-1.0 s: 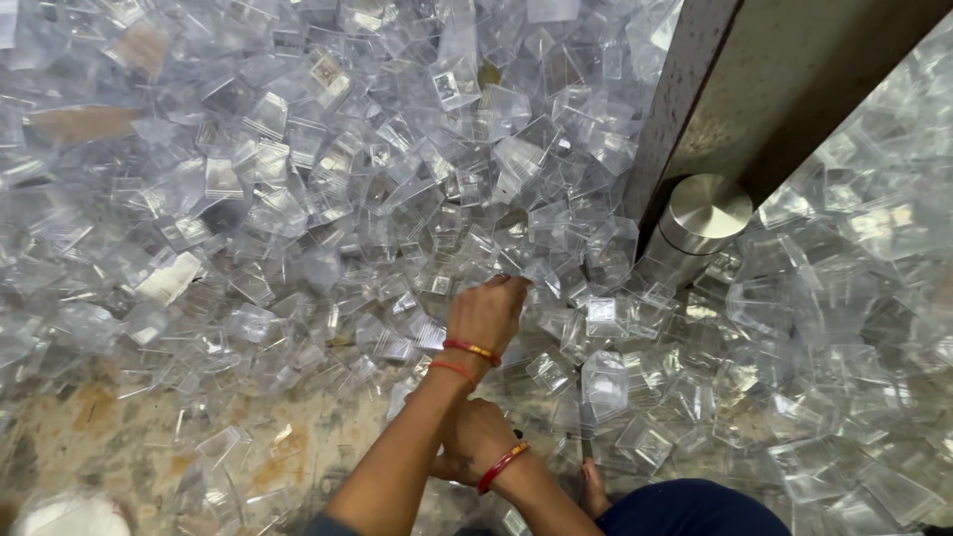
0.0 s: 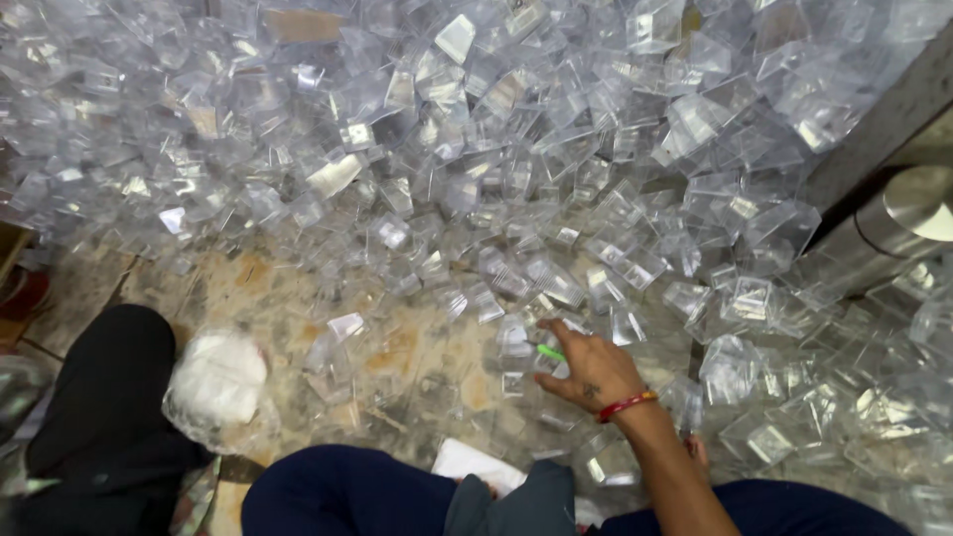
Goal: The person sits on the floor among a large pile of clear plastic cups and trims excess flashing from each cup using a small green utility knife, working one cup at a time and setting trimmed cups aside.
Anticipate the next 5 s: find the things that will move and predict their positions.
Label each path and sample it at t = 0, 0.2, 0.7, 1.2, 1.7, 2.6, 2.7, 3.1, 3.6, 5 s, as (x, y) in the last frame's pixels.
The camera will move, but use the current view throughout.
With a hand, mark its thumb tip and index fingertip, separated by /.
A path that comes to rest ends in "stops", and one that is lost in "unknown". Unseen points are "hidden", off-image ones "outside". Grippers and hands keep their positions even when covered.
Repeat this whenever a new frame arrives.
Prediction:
small green utility knife: (551, 353) (558, 342) (574, 325) (589, 355) (587, 328) (589, 310) (586, 320) (582, 319) (578, 340) (605, 288)
clear ribbed plastic cup: hidden hidden hidden (550, 346) (535, 318) (533, 308) (535, 307) (540, 308) (534, 307) (524, 312)
right hand: (537, 379)/(545, 322) (542, 368)/(553, 311) (545, 346)/(574, 293) (569, 310)/(550, 319) (569, 304)/(555, 301) (579, 304)/(586, 327) (557, 312)/(579, 326) (543, 321)/(579, 340) (555, 322)/(566, 347) (587, 292)/(603, 271)

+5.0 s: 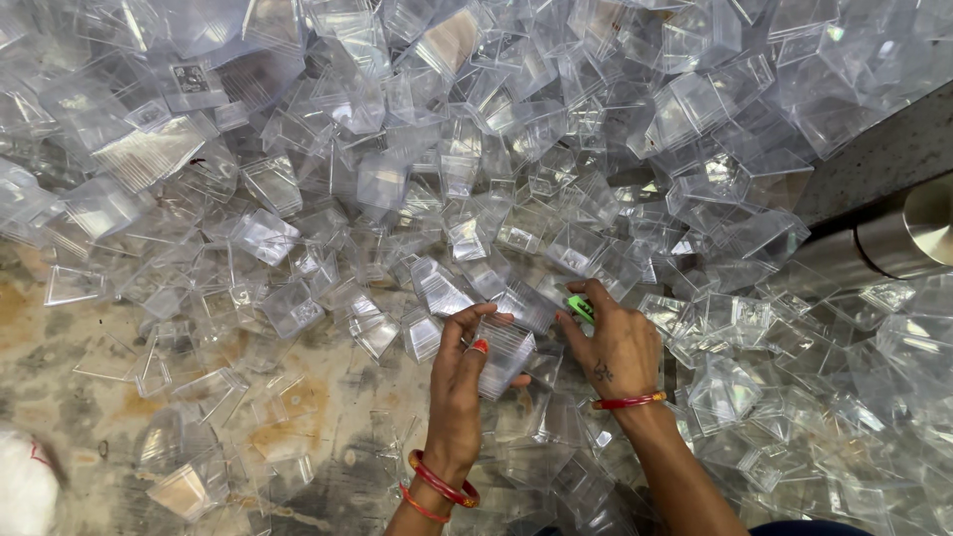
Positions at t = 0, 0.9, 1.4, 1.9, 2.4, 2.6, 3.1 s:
small green utility knife: (581, 308) (633, 288) (620, 295) (593, 322) (546, 535) outside outside
clear ribbed plastic cup: (500, 357) (493, 362) (501, 363) (514, 352) (506, 529) outside outside
clear ribbed plastic cup: (533, 305) (556, 283) (536, 303) (532, 324) (509, 524) outside outside
left hand: (478, 343)/(493, 308) (494, 334)/(491, 320) (512, 344)/(496, 302) (532, 355)/(511, 303) (466, 501)/(472, 448) outside outside
right hand: (559, 315)/(575, 287) (586, 288)/(609, 238) (572, 300)/(590, 245) (560, 336)/(554, 261) (544, 518)/(519, 460) outside outside

